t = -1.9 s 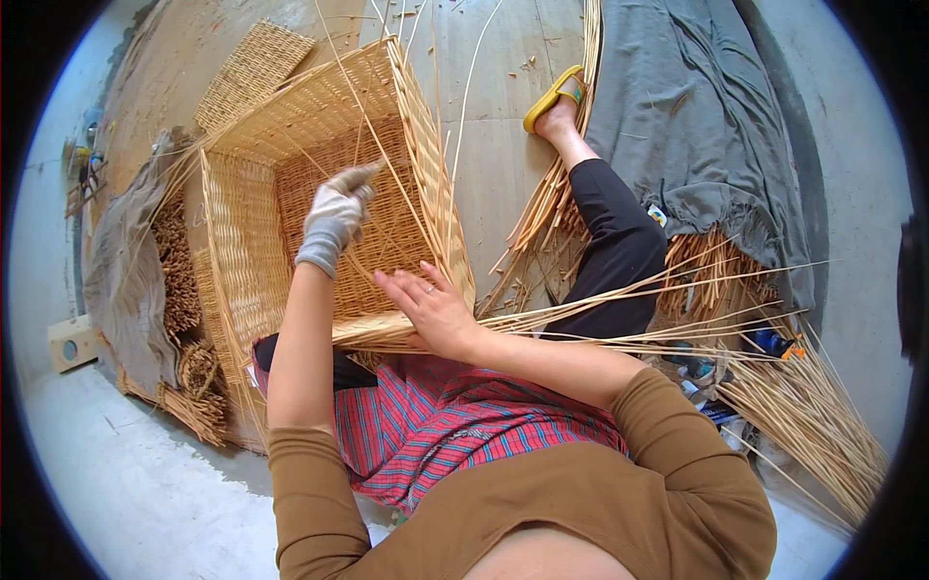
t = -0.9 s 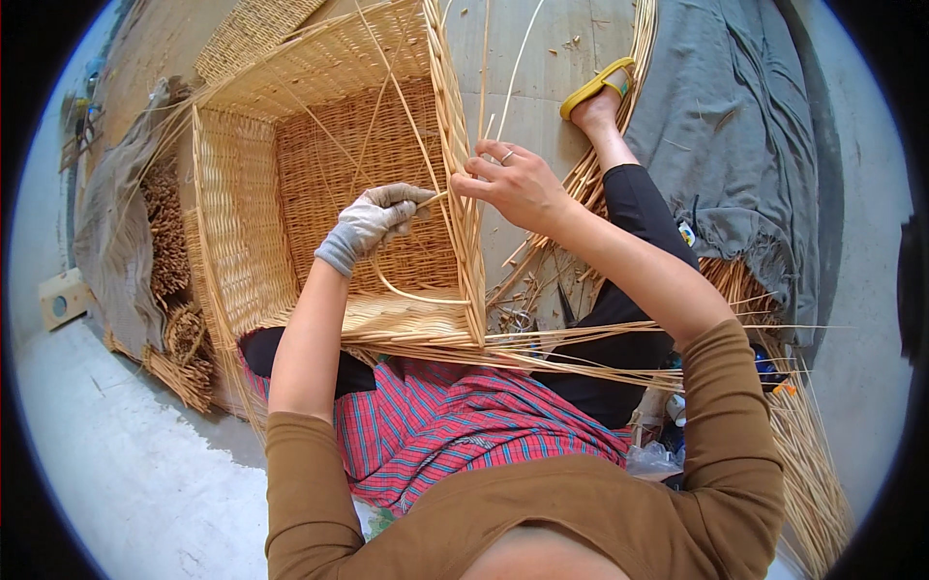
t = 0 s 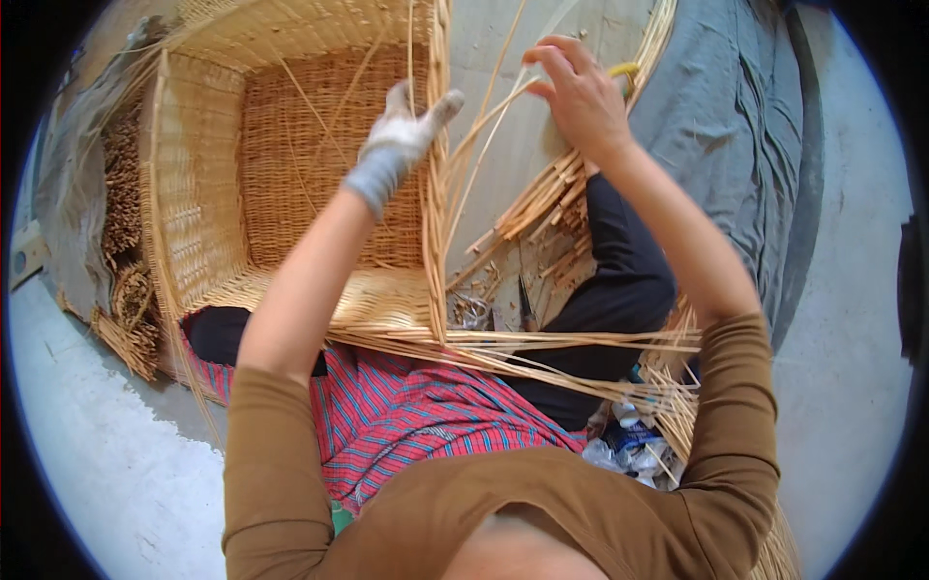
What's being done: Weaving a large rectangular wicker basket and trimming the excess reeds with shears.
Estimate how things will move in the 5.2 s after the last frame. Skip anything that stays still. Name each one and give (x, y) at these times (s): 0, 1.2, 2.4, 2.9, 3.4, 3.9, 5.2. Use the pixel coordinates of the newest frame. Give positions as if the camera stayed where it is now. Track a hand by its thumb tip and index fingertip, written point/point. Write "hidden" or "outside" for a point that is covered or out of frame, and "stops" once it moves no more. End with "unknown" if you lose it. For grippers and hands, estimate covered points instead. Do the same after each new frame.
large rectangular wicker basket: (305, 167) (325, 186) (324, 202) (316, 203) (321, 201) (323, 199) (321, 160)
long binding reed: (491, 116) (536, 192) hidden hidden (648, 236) (648, 306) (354, 153)
left hand: (459, 99)/(396, 85) (440, 350)/(404, 320) (452, 243)/(425, 185) (458, 246)/(432, 190) (431, 231)/(421, 188) (426, 219)/(428, 194) (449, 233)/(438, 224)
right hand: (524, 90)/(538, 77) (442, 241)/(465, 223) (449, 207)/(441, 168) (458, 220)/(476, 184) (465, 181)/(496, 178) (490, 197)/(500, 196) (303, 284)/(264, 280)

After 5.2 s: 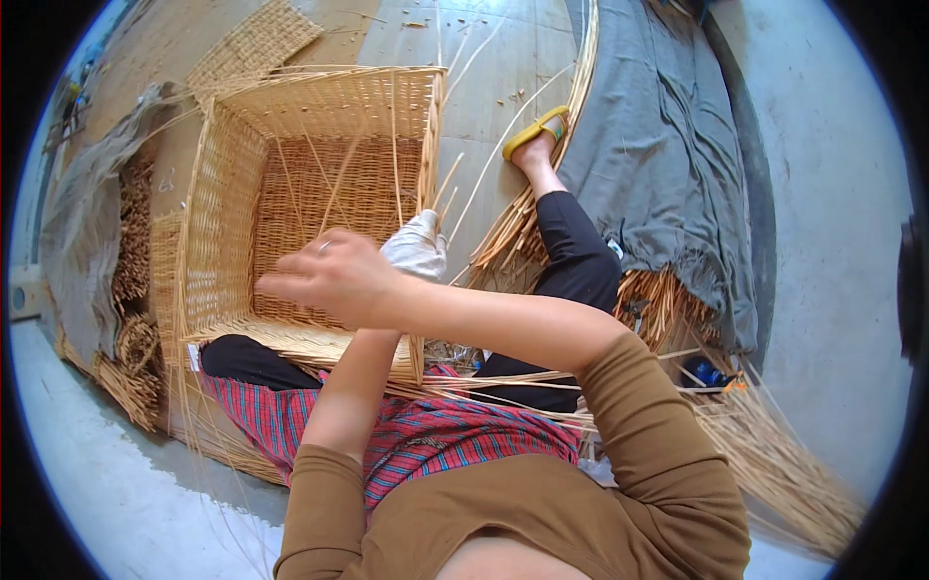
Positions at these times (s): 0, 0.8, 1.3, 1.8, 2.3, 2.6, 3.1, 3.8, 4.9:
long binding reed: (341, 174) (450, 240) (437, 245) (397, 238) (381, 243) (386, 244) (394, 249) hidden (431, 204)
left hand: (417, 263)/(408, 258) (442, 252)/(430, 254) (427, 250)/(416, 249) (393, 238)/(390, 238) (378, 247)/(371, 249) (385, 247)/(381, 249) (397, 237)/(392, 233) (403, 237)/(392, 236) (415, 244)/(408, 240)
right hand: (304, 272)/(274, 266) (469, 241)/(480, 234) (447, 249)/(461, 255) (405, 243)/(409, 225) (384, 250)/(403, 231) (385, 250)/(405, 231) (389, 248)/(406, 230) (408, 256)/(421, 220) (413, 210)/(416, 214)

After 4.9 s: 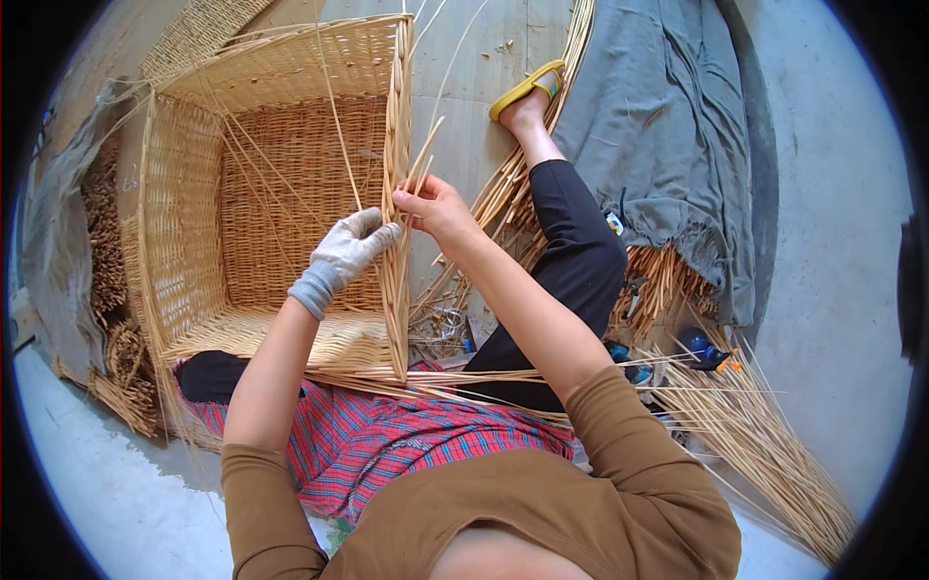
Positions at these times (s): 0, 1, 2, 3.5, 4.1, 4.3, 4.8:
large rectangular wicker basket: (283, 200) (286, 213) (281, 213) (285, 219) (286, 201) stops
long binding reed: (415, 177) (435, 166) (429, 195) (405, 185) (381, 187) (376, 191) (377, 197)
left hand: (397, 227)/(389, 219) (378, 183)/(384, 170) (402, 198)/(388, 171) (403, 204)/(383, 169) (374, 185)/(375, 181) (370, 186)/(369, 183) (385, 183)/(376, 181)
right hand: (393, 186)/(398, 189) (431, 180)/(429, 190) (401, 256)/(417, 235) (412, 189)/(429, 192) (385, 186)/(398, 166) (376, 192)/(387, 170) (373, 198)/(389, 176)

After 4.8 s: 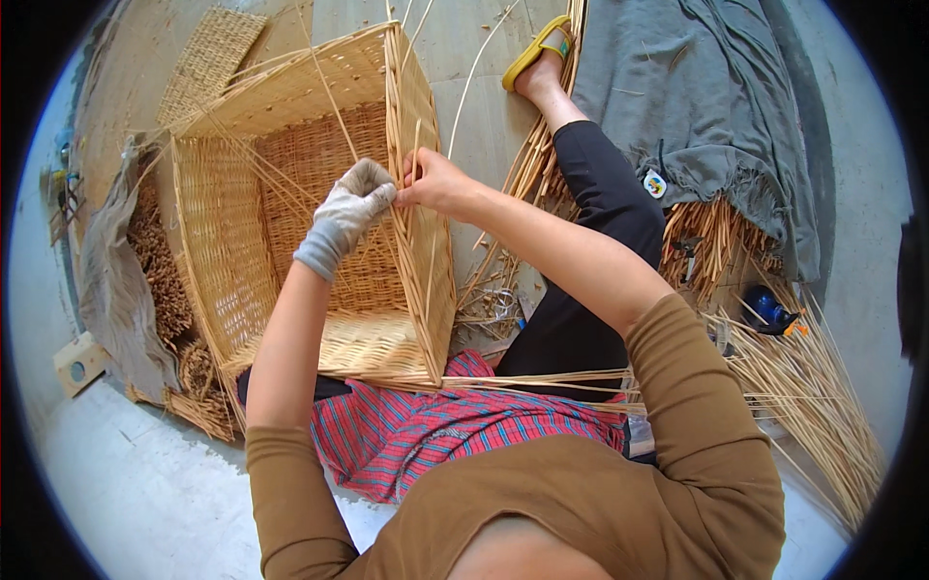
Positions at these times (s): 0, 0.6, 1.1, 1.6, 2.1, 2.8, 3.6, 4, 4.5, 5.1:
large rectangular wicker basket: (312, 215) (306, 217) (303, 218) (310, 233) (308, 240) (305, 234) (305, 230) (304, 236) (310, 231) (311, 212)
long binding reed: (393, 200) (412, 168) (416, 170) (428, 157) (432, 173) (422, 157) (411, 139) (413, 146) (391, 258) (376, 243)
left hand: (396, 186)/(387, 186) (377, 198)/(383, 197) (386, 186)/(386, 183) (417, 209)/(420, 196) (419, 190)/(419, 191) (426, 165)/(398, 138) (411, 162)/(399, 144) (408, 159)/(397, 143) (402, 144)/(406, 131) (377, 148)/(374, 145)
right hand: (392, 201)/(402, 176) (400, 247)/(424, 229) (401, 286)/(421, 257) (405, 190)/(420, 190) (434, 122)/(435, 133) (407, 139)/(394, 117) (422, 141)/(433, 129) (412, 148)/(430, 147) (409, 137)/(422, 139) (375, 162)/(389, 134)

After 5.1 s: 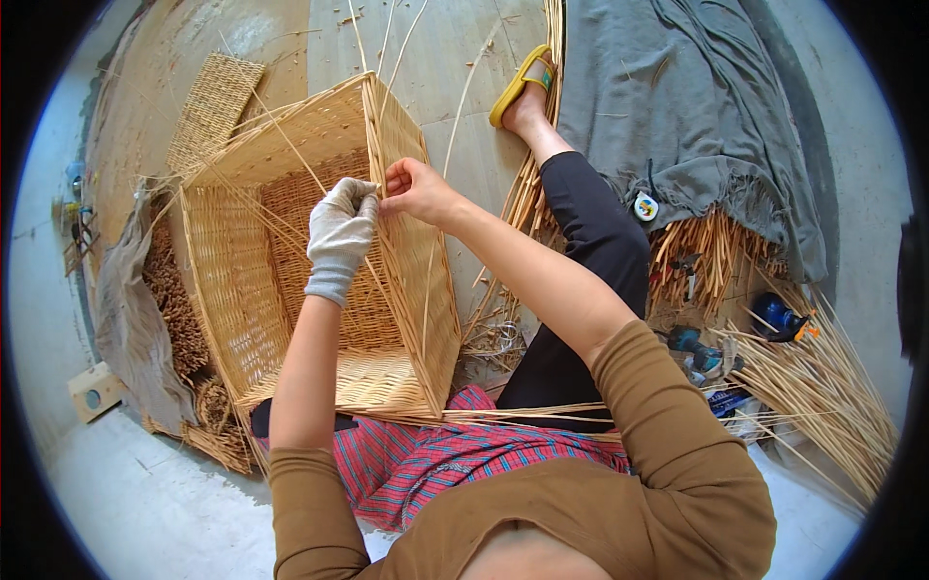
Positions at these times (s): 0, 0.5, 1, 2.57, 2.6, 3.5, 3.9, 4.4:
left hand: (373, 192)/(371, 189) (369, 201)/(368, 199) (373, 199)/(372, 198) (363, 186)/(366, 190) (356, 195)/(361, 199) (370, 176)/(370, 175) (360, 180)/(372, 177) (351, 202)/(342, 196)
right hand: (373, 206)/(385, 177) (375, 216)/(389, 183) (377, 212)/(391, 180) (379, 263)/(410, 225) (376, 292)/(408, 255) (405, 252)/(426, 237) (557, 312)/(564, 303) (542, 321)/(541, 313)

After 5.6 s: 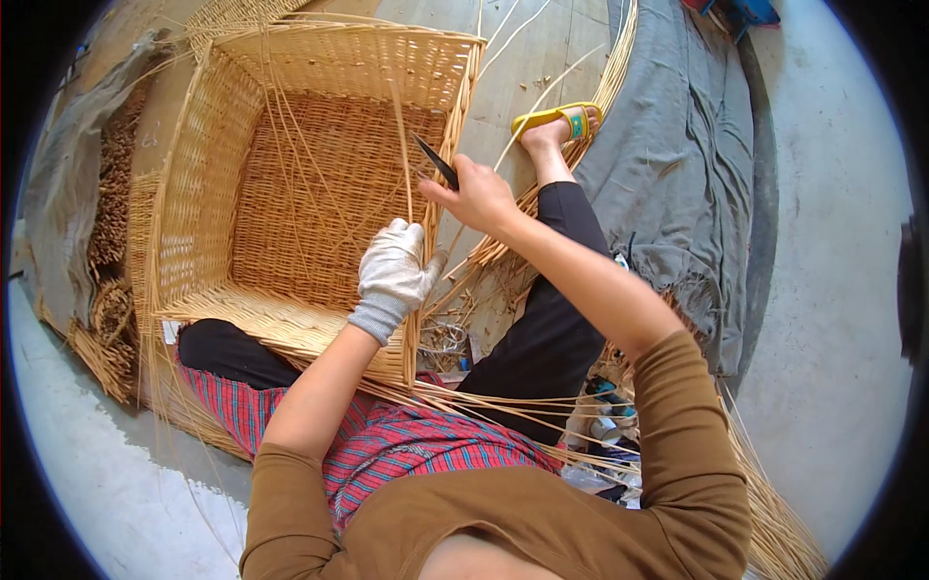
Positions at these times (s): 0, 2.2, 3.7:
large rectangular wicker basket: (312, 196) (292, 228) (347, 204)
left hand: (449, 262)/(415, 244) (415, 295)/(389, 263) (337, 180)/(320, 169)

